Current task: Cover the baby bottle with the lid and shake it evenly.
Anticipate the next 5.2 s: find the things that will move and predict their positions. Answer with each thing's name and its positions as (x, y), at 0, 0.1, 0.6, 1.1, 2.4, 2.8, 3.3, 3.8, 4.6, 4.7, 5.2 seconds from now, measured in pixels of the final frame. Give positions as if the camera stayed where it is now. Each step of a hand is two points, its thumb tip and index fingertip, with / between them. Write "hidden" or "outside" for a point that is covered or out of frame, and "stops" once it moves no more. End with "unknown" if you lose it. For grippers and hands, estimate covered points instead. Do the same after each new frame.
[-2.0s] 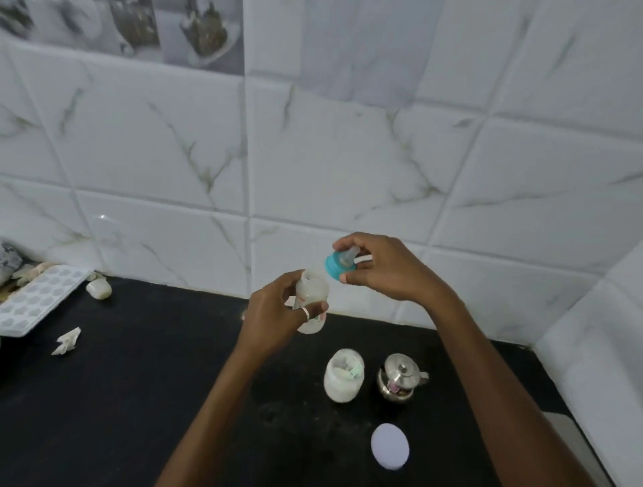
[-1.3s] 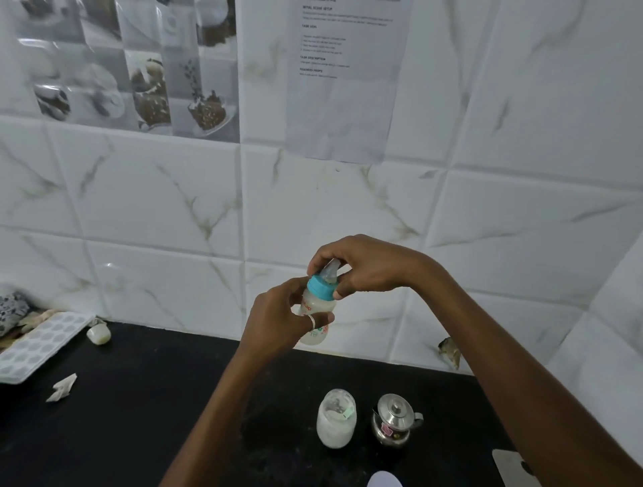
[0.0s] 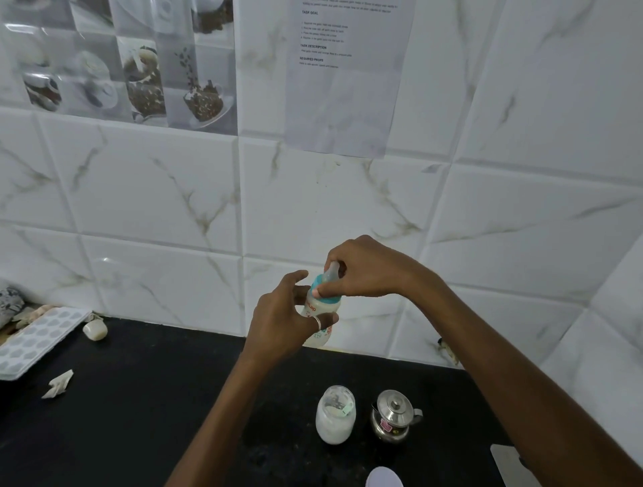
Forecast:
clear baby bottle: (320, 318) (321, 319) (324, 322) (321, 308) (325, 292) (325, 291) (328, 291) (351, 273) (368, 249) (414, 214) (389, 235)
blue bottle lid with teat: (328, 286) (325, 288) (326, 283) (328, 273) (336, 257) (334, 258) (339, 262) (376, 235) (396, 211) (455, 194) (420, 200)
left hand: (334, 314)/(304, 271) (334, 315)/(308, 276) (329, 313)/(312, 270) (329, 311)/(305, 270) (335, 295)/(305, 249) (335, 289)/(295, 243) (332, 304)/(304, 249) (283, 254)/(278, 243) (288, 241)/(284, 233) (286, 242)/(283, 232) (294, 239)/(291, 229)
right hand: (314, 286)/(330, 278) (308, 282)/(337, 281) (325, 291)/(311, 266) (306, 274)/(324, 260) (321, 250)/(333, 238) (309, 258)/(331, 240) (315, 273)/(333, 260) (356, 243)/(360, 234) (380, 217)/(375, 213) (434, 190)/(418, 192) (404, 202)/(393, 201)

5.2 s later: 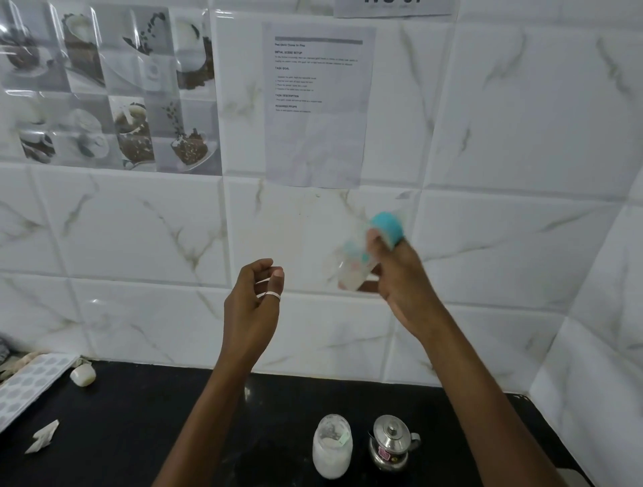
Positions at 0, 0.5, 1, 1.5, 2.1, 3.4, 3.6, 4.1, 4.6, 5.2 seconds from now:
clear baby bottle: (362, 261) (351, 266) (360, 248) (333, 279) (339, 267) (370, 237) (332, 273) (375, 238) (341, 267) (359, 249)
blue bottle lid with teat: (387, 228) (377, 234) (397, 230) (357, 242) (368, 235) (407, 223) (355, 235) (412, 225) (363, 232) (391, 222)
left hand: (275, 270)/(273, 261) (273, 272)/(271, 262) (272, 274)/(268, 265) (272, 274)/(270, 264) (268, 274)/(266, 266) (269, 277)/(265, 267) (272, 277)/(267, 268) (271, 278)/(267, 267) (261, 269)/(256, 260) (254, 263)/(250, 253)
right hand: (371, 231)/(364, 230) (365, 237)/(355, 235) (377, 227)/(364, 226) (338, 243)/(339, 243) (347, 237)/(344, 239) (382, 221)/(372, 219) (333, 246)/(338, 237) (390, 224)/(379, 221) (344, 237)/(348, 236) (368, 229)/(363, 226)

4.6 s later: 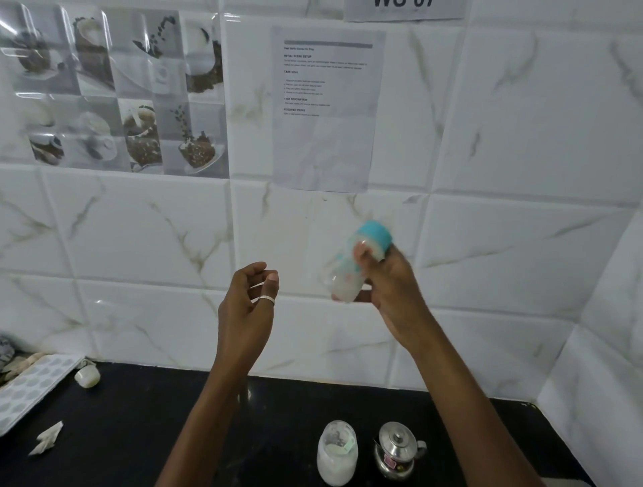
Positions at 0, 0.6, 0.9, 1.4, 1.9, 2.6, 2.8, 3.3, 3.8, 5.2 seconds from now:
clear baby bottle: (351, 272) (369, 254) (389, 245) (353, 285) (398, 252) (392, 255) (348, 295) (390, 248) (344, 289) (355, 284)
blue bottle lid with teat: (374, 237) (403, 228) (428, 229) (375, 245) (436, 233) (430, 238) (371, 256) (431, 231) (366, 248) (377, 244)
left hand: (269, 274)/(265, 264) (263, 268)/(258, 257) (255, 263)/(250, 253) (258, 260)/(255, 249) (260, 256)/(257, 246) (262, 261)/(257, 250) (266, 261)/(261, 251) stops
right hand: (354, 242)/(357, 241) (379, 235)/(373, 231) (401, 229)/(390, 227) (356, 258)/(358, 249) (411, 233)/(399, 231) (404, 239)/(393, 235) (353, 266)/(355, 256) (408, 232)/(394, 229) (344, 260)/(348, 253) (361, 253)/(361, 246)

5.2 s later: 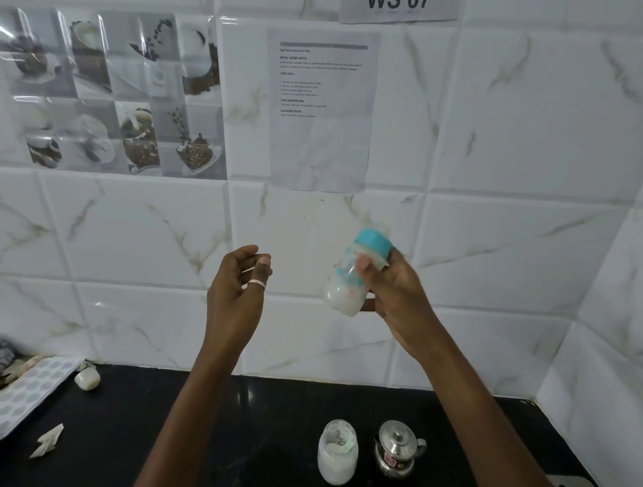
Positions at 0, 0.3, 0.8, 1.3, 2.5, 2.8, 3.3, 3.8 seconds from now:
clear baby bottle: (353, 283) (357, 277) (386, 252) (357, 278) (372, 269) (369, 272) (378, 264) (346, 294)
blue bottle lid with teat: (374, 243) (377, 239) (422, 229) (378, 242) (399, 237) (394, 238) (413, 240) (365, 254)
right hand: (358, 252)/(358, 246) (364, 247)/(362, 241) (405, 233)/(394, 229) (357, 253)/(363, 246) (385, 246)/(375, 238) (379, 248)/(374, 241) (394, 246)/(383, 241) (355, 269)/(352, 256)

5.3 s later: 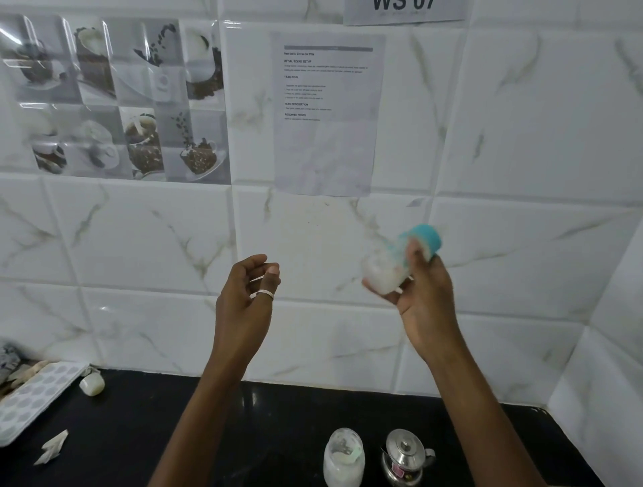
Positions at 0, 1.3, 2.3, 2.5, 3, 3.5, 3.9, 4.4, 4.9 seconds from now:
clear baby bottle: (395, 265) (369, 288) (368, 286) (372, 279) (373, 277) (364, 279) (354, 296) (403, 265) (335, 323)
blue bottle lid with teat: (425, 239) (386, 249) (390, 248) (404, 246) (400, 242) (387, 243) (374, 256) (440, 246) (350, 285)
left hand: (271, 266)/(267, 256) (268, 266)/(265, 255) (269, 265)/(264, 254) (265, 265)/(261, 253) (265, 266)/(261, 255) (262, 266)/(258, 256) (264, 265)/(259, 255) (264, 268)/(261, 259) (276, 285)/(275, 276)
right hand: (410, 248)/(401, 242) (378, 262)/(374, 252) (379, 262)/(376, 250) (387, 257)/(383, 249) (386, 254)/(380, 248) (370, 251)/(372, 249) (358, 267)/(364, 259) (418, 249)/(407, 244) (332, 308)/(344, 286)

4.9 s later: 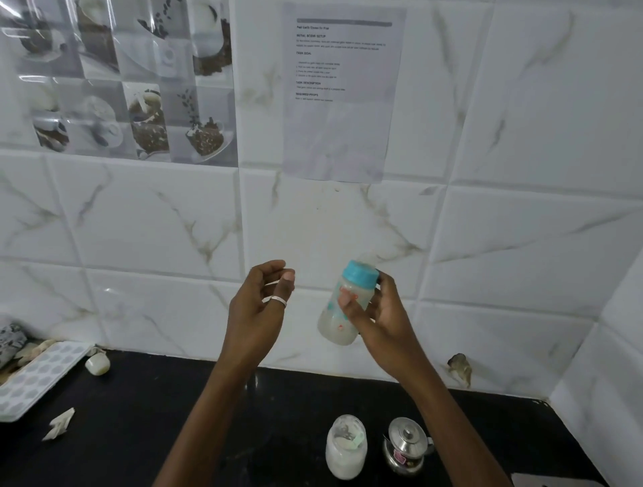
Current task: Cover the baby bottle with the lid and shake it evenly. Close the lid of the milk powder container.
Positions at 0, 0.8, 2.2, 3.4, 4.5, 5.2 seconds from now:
clear baby bottle: (346, 312) (296, 391) (281, 448) stops
blue bottle lid with teat: (362, 274) (295, 366) (281, 425) stops
milk powder jar: (346, 447) (346, 447) (346, 447) (347, 437) (349, 387) (340, 391)
round lavender jar lid: hidden outside outside outside (365, 370) (356, 367)
left hand: (286, 272)/(285, 262) (299, 390)/(291, 356) outside/(297, 458) (366, 464)/(344, 417) (361, 413)/(376, 365) (363, 418)/(328, 358)
right hand: (344, 297)/(355, 274) (285, 397)/(296, 357) outside/(336, 470) outside (372, 393)/(338, 351) (338, 376)/(347, 339)

